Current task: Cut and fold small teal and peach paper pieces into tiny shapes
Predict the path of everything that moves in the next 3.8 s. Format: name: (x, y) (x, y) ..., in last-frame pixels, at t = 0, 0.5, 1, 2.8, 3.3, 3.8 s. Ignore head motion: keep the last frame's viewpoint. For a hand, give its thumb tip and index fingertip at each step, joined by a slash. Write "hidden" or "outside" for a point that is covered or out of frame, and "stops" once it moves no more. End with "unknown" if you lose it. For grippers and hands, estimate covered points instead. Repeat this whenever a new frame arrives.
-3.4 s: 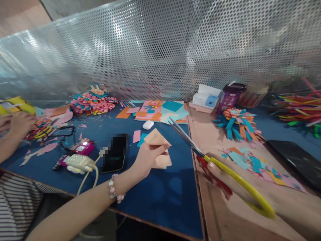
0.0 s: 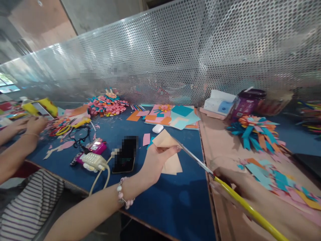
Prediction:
large scissors with red and yellow handles: hidden hidden hidden hidden (227, 167) (221, 172)
folded peach paper piece: (166, 140) (165, 140) (165, 140) (169, 146) (197, 171) (200, 171)
left hand: (178, 147)/(178, 140) (173, 142)/(177, 142) (173, 143)/(177, 141) (178, 151)/(180, 152) (197, 185)/(197, 182) (198, 183)/(195, 182)

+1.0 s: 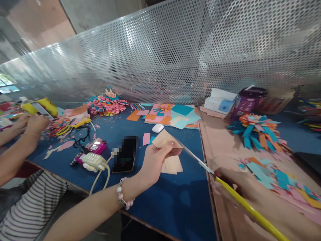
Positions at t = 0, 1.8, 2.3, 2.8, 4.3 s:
large scissors with red and yellow handles: hidden hidden (228, 167) (221, 171) (221, 176)
folded peach paper piece: (166, 140) (169, 145) (198, 171) (200, 171) (200, 174)
left hand: (173, 143)/(178, 141) (178, 151)/(180, 152) (198, 184)/(198, 181) (198, 182)/(196, 182) (202, 183)/(198, 182)

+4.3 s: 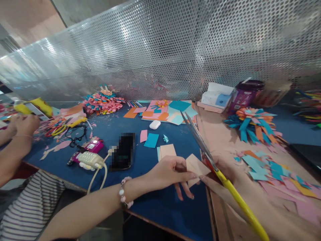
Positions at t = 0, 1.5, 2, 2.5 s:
folded peach paper piece: (196, 168) (168, 132) (174, 138) (175, 139)
left hand: (197, 177)/(194, 177) (171, 139)/(170, 141) (178, 145)/(177, 146) (180, 148)/(179, 148)
right hand: (199, 174)/(198, 160) (209, 170)/(224, 176) (209, 167)/(211, 176) unknown

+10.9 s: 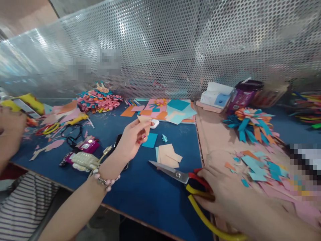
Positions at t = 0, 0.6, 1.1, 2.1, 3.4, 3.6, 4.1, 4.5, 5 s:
folded peach paper piece: (145, 120) (156, 131) (166, 146) (169, 153) (176, 149) (173, 148) (174, 146) (172, 149) (173, 150)
peach paper offcut strip: (174, 157) (174, 156) (226, 157) stops
left hand: (151, 122)/(152, 123) (163, 133)/(162, 136) (170, 151)/(168, 131) (169, 151)/(174, 140) (174, 148)/(172, 151) (172, 147)/(172, 149) (174, 146)/(175, 145) (177, 151)/(177, 143) (175, 148)/(176, 147)
right hand: (198, 191)/(201, 183) (180, 155)/(176, 153) (211, 156)/(204, 151) (174, 152)/(178, 158) (185, 149)/(182, 147) (182, 155)/(175, 148) (178, 150)/(178, 154) stops

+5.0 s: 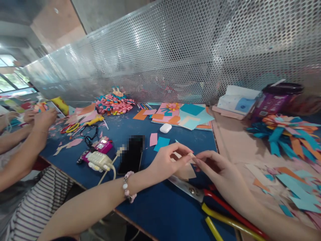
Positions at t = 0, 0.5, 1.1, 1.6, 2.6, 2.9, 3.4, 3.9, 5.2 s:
folded peach paper piece: (190, 158) (194, 160) (196, 162) (194, 160) (196, 159) (196, 159) (196, 159) (197, 157) (196, 160)
right hand: (196, 158)/(196, 161) (192, 162)/(192, 160) (192, 163)/(192, 165) (191, 162)/(191, 165) (191, 160)/(194, 165) (193, 158)/(195, 165) (193, 159)/(194, 164) (195, 158)/(194, 165) (206, 154)/(201, 170)

